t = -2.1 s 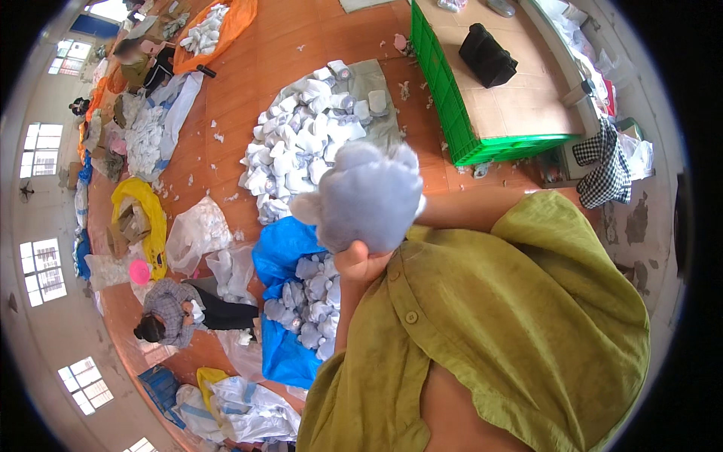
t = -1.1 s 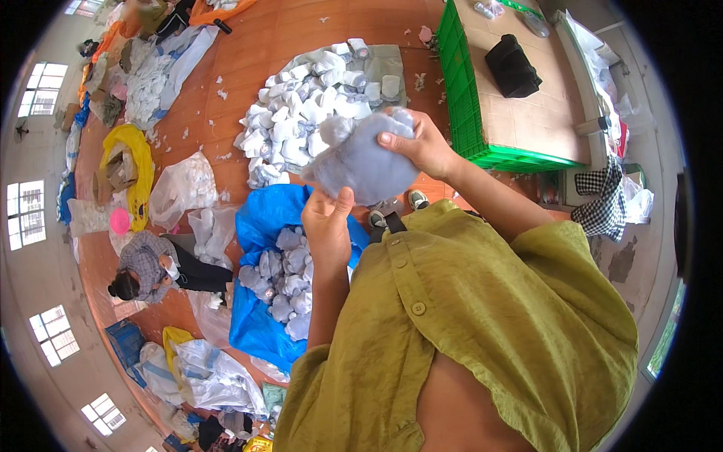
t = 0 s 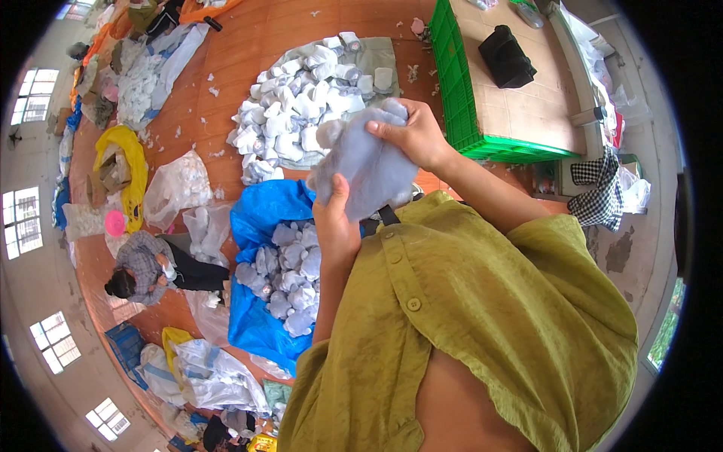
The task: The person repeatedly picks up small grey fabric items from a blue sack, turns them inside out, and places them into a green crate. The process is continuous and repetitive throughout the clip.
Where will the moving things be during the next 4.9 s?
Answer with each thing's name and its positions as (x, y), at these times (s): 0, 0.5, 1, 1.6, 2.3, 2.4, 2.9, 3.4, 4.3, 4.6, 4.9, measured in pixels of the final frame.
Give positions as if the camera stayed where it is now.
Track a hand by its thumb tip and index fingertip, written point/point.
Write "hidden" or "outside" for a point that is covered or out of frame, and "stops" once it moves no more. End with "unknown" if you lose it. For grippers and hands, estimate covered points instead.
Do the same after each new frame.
grey plush doll cover: (365, 164) (353, 156) (345, 196) (343, 225) (328, 230) (326, 233) (310, 251) (315, 254) hidden hidden hidden
left hand: (336, 176)/(347, 161) (339, 189)/(323, 170) (311, 203)/(318, 189) (313, 216)/(305, 201) (306, 255)/(304, 239) (306, 259)/(305, 243) (305, 281)/(304, 267) (303, 294)/(305, 278) (367, 301)/(369, 301) (360, 288)/(365, 287) (361, 292)/(365, 291)
right hand: (369, 126)/(370, 121) (373, 119)/(368, 130) (345, 156)/(345, 152) (344, 201)/(332, 189) (317, 193)/(331, 198) (315, 194)/(331, 201) (307, 226)/(319, 222) (310, 213)/(323, 215) (360, 215)/(368, 215) (379, 218)/(387, 218) (382, 215)/(387, 214)

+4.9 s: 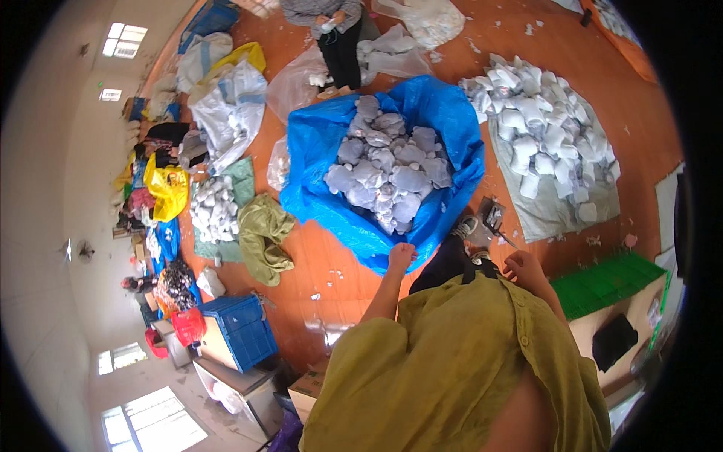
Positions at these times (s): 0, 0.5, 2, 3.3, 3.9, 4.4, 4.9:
grey plush doll cover: hidden hidden (511, 128) (552, 244) (529, 268) (548, 277) (536, 252)
left hand: (413, 245)/(414, 248) (445, 204)/(446, 206) (498, 124)/(491, 121) (552, 232)/(561, 226) (534, 279)/(548, 248) (525, 307)/(560, 259) (543, 260)/(549, 239)
right hand: (509, 261)/(508, 265) (513, 255)/(514, 256) (486, 286)/(489, 293) (565, 247)/(571, 235) (548, 254)/(529, 235) (556, 246)/(538, 232) (550, 227)/(539, 226)

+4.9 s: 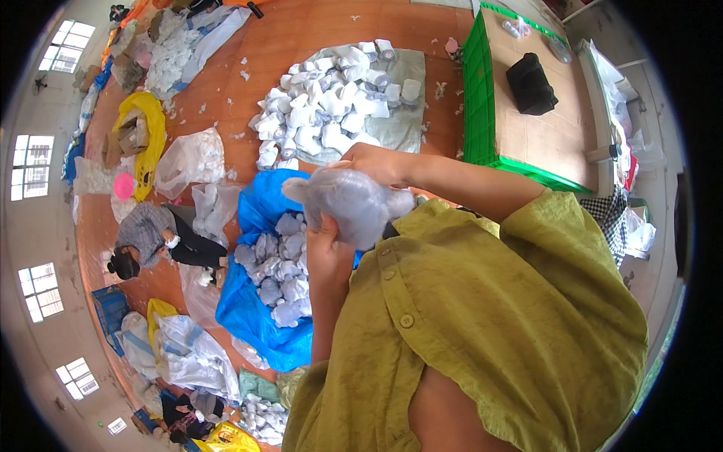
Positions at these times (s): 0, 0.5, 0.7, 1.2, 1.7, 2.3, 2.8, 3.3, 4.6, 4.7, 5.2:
grey plush doll cover: (348, 206) (329, 197) (308, 201) (305, 214) (319, 208) (333, 184) (329, 198) (347, 188) (343, 196) (337, 198) (327, 213)
left hand: (335, 213)/(335, 191) (296, 208)/(314, 180) (285, 207)/(298, 182) (287, 210)/(302, 193) (293, 201)/(308, 183) (329, 198)/(327, 180) (312, 204)/(326, 190) (334, 198)/(316, 177) (321, 212)/(326, 190) (301, 200)/(317, 185) (294, 194)/(323, 185)
right hand: (334, 180)/(339, 187) (323, 173)/(332, 185) (335, 181)/(345, 182) (367, 134)/(387, 154) (331, 202)/(338, 211) (338, 157)/(340, 169) (333, 180)/(329, 158) (331, 157)/(344, 156) (342, 159)/(345, 162) (340, 174)/(347, 172) (347, 231)/(354, 219)

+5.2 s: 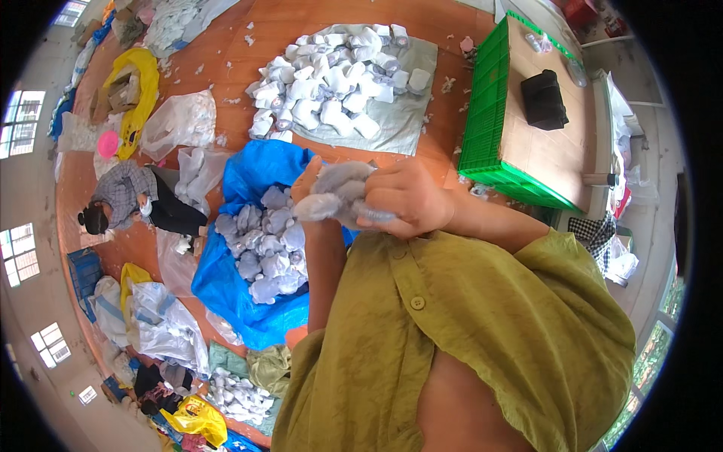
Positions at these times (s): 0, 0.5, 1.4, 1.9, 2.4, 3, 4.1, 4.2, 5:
grey plush doll cover: (341, 195) (357, 204) (415, 201) (409, 174) (370, 145) (390, 152) (402, 158) (397, 150) (398, 158)
left hand: (303, 169)/(336, 165) (358, 191)/(363, 184) (394, 191)/(388, 173) (397, 174)/(384, 154) (379, 165)/(350, 155) (367, 157)/(373, 148) (404, 180)/(392, 150) (401, 179)/(387, 155) (392, 182)/(369, 163)
right hand: (366, 219)/(374, 207) (371, 186)/(361, 174) (405, 156)/(411, 161) (397, 174)/(414, 175) (382, 134)/(393, 135) (394, 131)/(393, 137) (393, 126)/(387, 130) (397, 124)/(390, 123) (412, 116)/(395, 128)

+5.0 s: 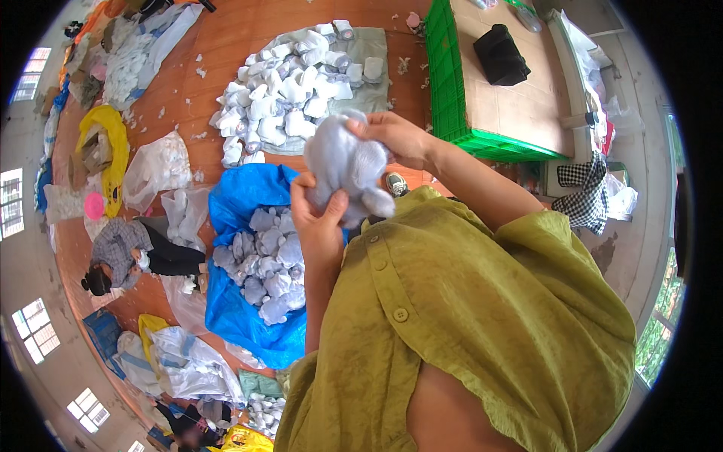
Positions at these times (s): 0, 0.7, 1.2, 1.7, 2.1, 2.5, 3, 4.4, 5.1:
grey plush doll cover: (346, 165) (331, 151) (320, 186) (351, 206) (346, 204) (308, 167) (330, 169) (359, 183) (349, 180)
left hand: (343, 192)/(317, 179) (326, 194)/(310, 180) (292, 177)/(291, 172) (309, 162)/(314, 191) (286, 153)/(304, 182) (254, 164)/(276, 156) (294, 161)/(293, 154) (302, 168)/(308, 154) (333, 162)/(328, 156)
right hand: (349, 119)/(339, 134) (355, 145)/(350, 142) (350, 179)/(346, 159) (367, 191)/(352, 185) (367, 206)/(360, 195) (349, 171)/(346, 128) (348, 163)/(346, 138) (342, 109)/(355, 138) (339, 167)/(340, 170)

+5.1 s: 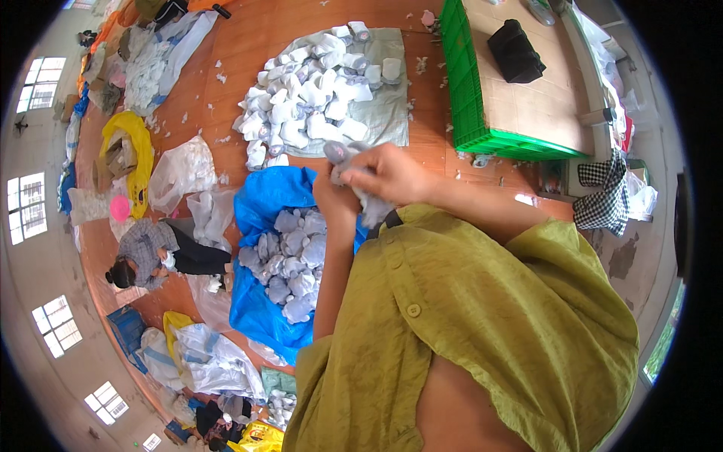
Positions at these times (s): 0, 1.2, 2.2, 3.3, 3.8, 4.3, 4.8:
grey plush doll cover: (361, 186) (378, 180) (360, 184) (370, 192) (385, 176) (374, 181) (351, 175)
left hand: (347, 169)/(342, 163) (383, 196)/(367, 169) (348, 197)/(338, 179) (363, 216)/(356, 187) (397, 191)/(392, 184) (352, 185)/(324, 160) (332, 185)/(332, 172)
right hand: (350, 175)/(352, 177) (377, 121)/(382, 129) (370, 194)/(383, 166) (361, 137)/(364, 143) (352, 115)/(369, 138) (347, 128)/(371, 139) (370, 132)/(359, 140)

